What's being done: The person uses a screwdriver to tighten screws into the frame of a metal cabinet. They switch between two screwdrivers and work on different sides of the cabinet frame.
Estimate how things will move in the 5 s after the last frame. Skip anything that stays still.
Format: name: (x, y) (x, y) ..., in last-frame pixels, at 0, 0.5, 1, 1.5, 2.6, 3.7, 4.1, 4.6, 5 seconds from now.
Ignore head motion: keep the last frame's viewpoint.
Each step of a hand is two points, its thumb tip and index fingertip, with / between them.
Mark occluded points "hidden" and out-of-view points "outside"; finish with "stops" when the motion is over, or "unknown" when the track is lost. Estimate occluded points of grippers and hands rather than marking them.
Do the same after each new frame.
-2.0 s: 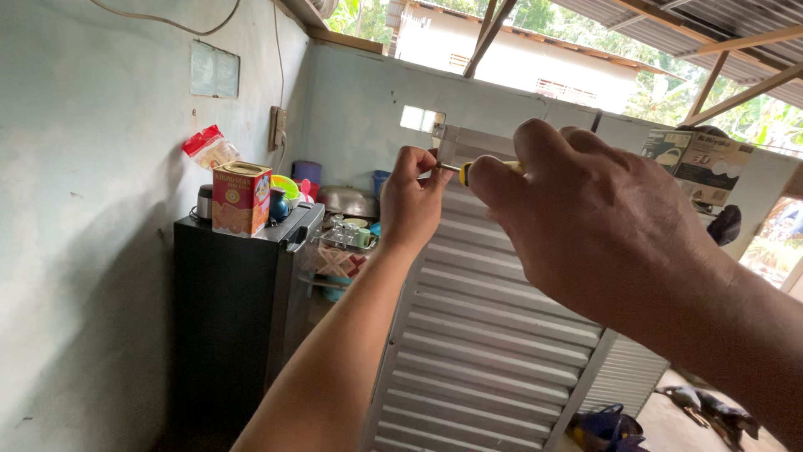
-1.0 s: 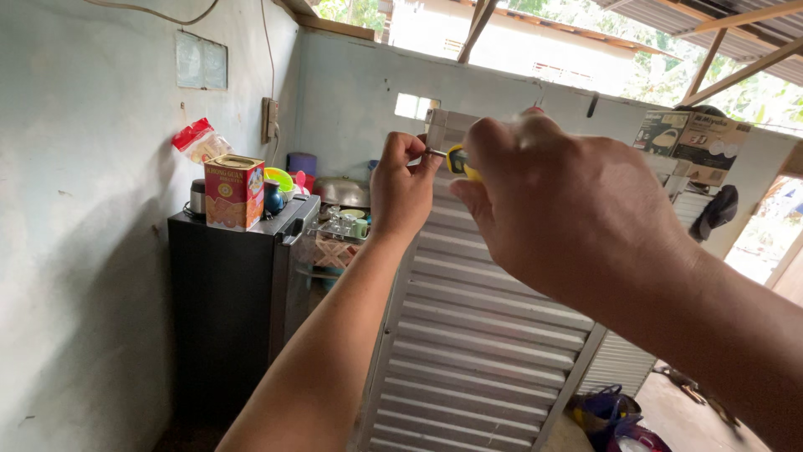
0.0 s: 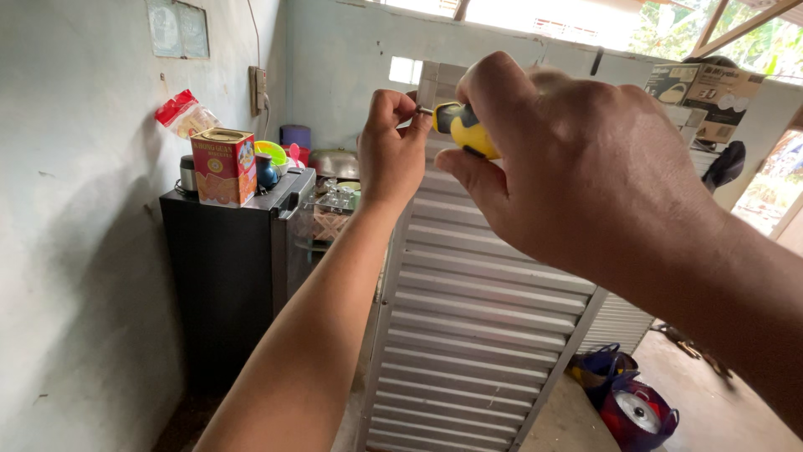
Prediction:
yellow and black screwdriver: (452, 121) (451, 119) (450, 117) (447, 120) (455, 113) (454, 122) (457, 112) (442, 113) (435, 112)
right hand: (458, 167)/(490, 112) (455, 175)/(475, 110) (446, 167)/(483, 102) (465, 166)/(480, 106) (507, 158)/(533, 122) (460, 167)/(499, 121) (466, 171)/(501, 98) (453, 166)/(482, 105) (468, 130)/(458, 76)

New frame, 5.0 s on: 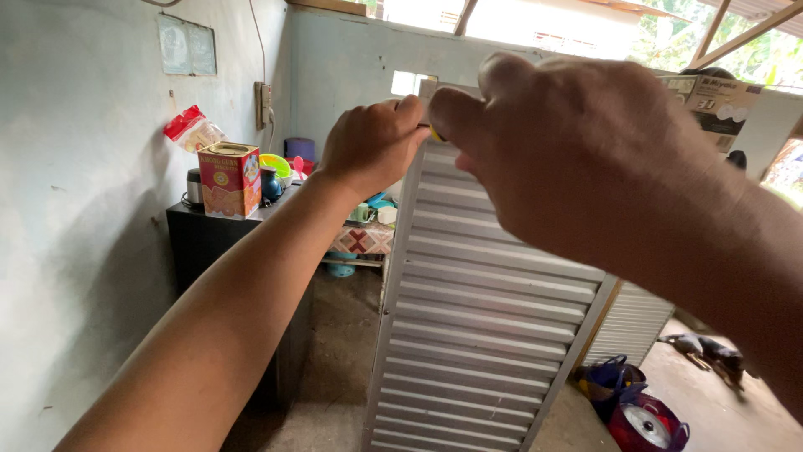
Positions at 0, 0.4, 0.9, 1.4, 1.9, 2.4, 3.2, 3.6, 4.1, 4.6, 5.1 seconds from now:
yellow and black screwdriver: (435, 133) (451, 121) (440, 123) (439, 123) (452, 121) (432, 131) (448, 130) (465, 126) (488, 121) (475, 178) (412, 170)
left hand: (432, 131)/(410, 122) (428, 128)/(439, 116) (421, 127)/(424, 115) (426, 136)/(420, 133) (427, 132)/(409, 126) (424, 138)/(409, 121) (420, 138)/(403, 123) (411, 134)/(390, 137) (424, 140)/(398, 131) (492, 192)/(482, 176) (431, 189)/(397, 173)
right hand: (467, 149)/(457, 99) (437, 159)/(498, 106) (453, 182)/(499, 129) (452, 168)/(498, 124) (472, 165)/(509, 100) (499, 135)/(464, 102) (441, 177)/(480, 107) (459, 164)/(455, 123) (528, 164)/(541, 126) (467, 256)/(491, 238) (494, 96)/(472, 77)

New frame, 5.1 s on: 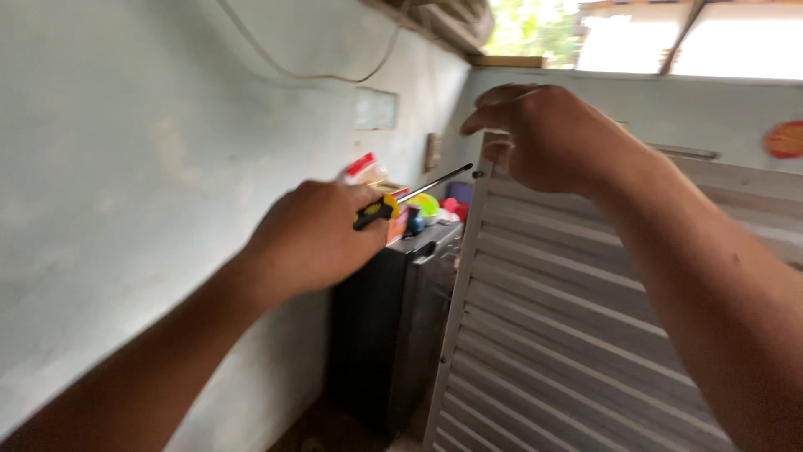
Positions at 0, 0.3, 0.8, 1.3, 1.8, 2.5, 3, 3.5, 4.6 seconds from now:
yellow and black screwdriver: (381, 210) (396, 210) (407, 193) (405, 183) (404, 185) (399, 186) (395, 190) stops
left hand: (388, 227)/(376, 211) (396, 232)/(392, 207) (407, 214)/(404, 189) (404, 205)/(400, 181) (405, 204)/(402, 184) (400, 206)/(400, 179) (395, 208)/(394, 184) stops
right hand: (483, 150)/(470, 132) (483, 176)/(479, 169) (500, 173)/(482, 167) (492, 177)/(483, 167) (492, 178)/(484, 166) (496, 171)/(485, 169) (498, 177)/(485, 173) (510, 158)/(480, 166) (513, 159)/(483, 169)

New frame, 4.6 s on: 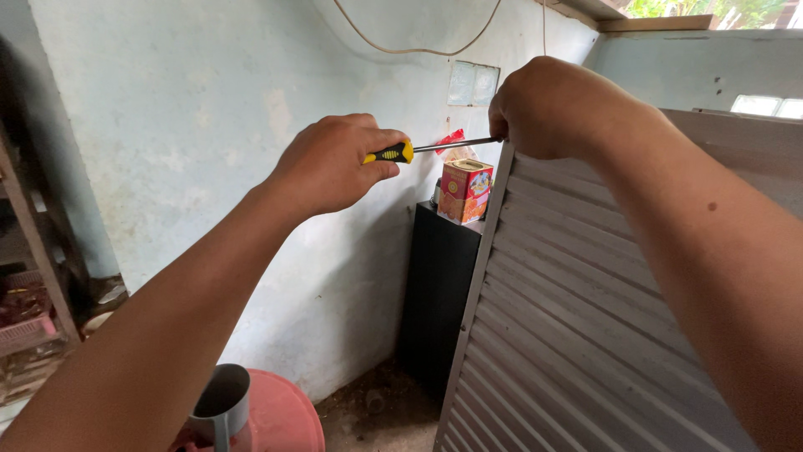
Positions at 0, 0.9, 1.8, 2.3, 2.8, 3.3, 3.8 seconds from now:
yellow and black screwdriver: (397, 152) (413, 143) (402, 140) (412, 144) (402, 147) (405, 139) (407, 147)
left hand: (395, 170)/(401, 142) (399, 158)/(412, 125) (397, 154)/(377, 148) (382, 143)/(387, 136) (395, 166)/(378, 149) (403, 154)/(383, 145) (398, 169)/(389, 139)
right hand: (532, 125)/(503, 136) (515, 139)/(505, 141) (500, 143)/(507, 136) (503, 139)/(507, 134) (507, 136)/(503, 136) (503, 143)/(505, 138) (494, 153)/(509, 130)

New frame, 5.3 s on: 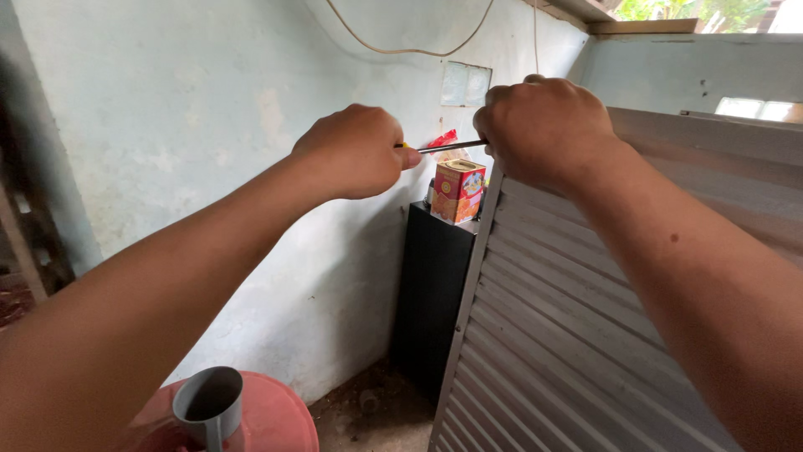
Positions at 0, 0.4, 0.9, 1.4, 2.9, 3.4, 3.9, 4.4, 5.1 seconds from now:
yellow and black screwdriver: (406, 149) (403, 149) (428, 144) (411, 144) (411, 142) (408, 146) (407, 149) (430, 136) (405, 143)
left hand: (413, 158)/(382, 172) (408, 169)/(378, 146) (387, 143)/(395, 132) (423, 171)/(387, 157) (415, 159)/(394, 149) (415, 166)/(397, 155) (417, 171)/(409, 125) (402, 148)/(403, 121) (411, 161)/(411, 130)

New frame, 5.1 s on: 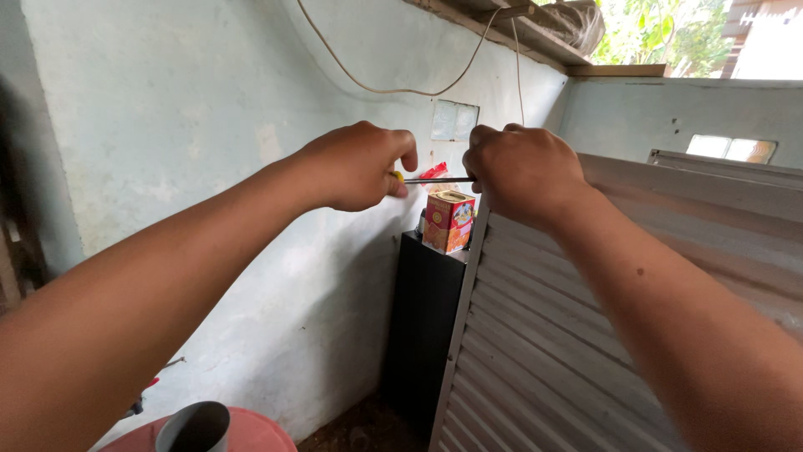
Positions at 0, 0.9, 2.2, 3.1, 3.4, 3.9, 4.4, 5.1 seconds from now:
yellow and black screwdriver: (399, 178) (423, 177) (413, 178) (399, 182) (384, 172) (375, 163) (383, 164) (375, 175)
left hand: (405, 195)/(404, 167) (396, 189)/(398, 162) (380, 199)/(400, 156) (365, 212)/(397, 170) (378, 199)/(375, 159) (378, 179)/(363, 136) (381, 182)/(362, 136) (378, 201)/(347, 162)
right hand: (482, 184)/(486, 180) (473, 192)/(483, 179) (463, 193)/(476, 170) stops

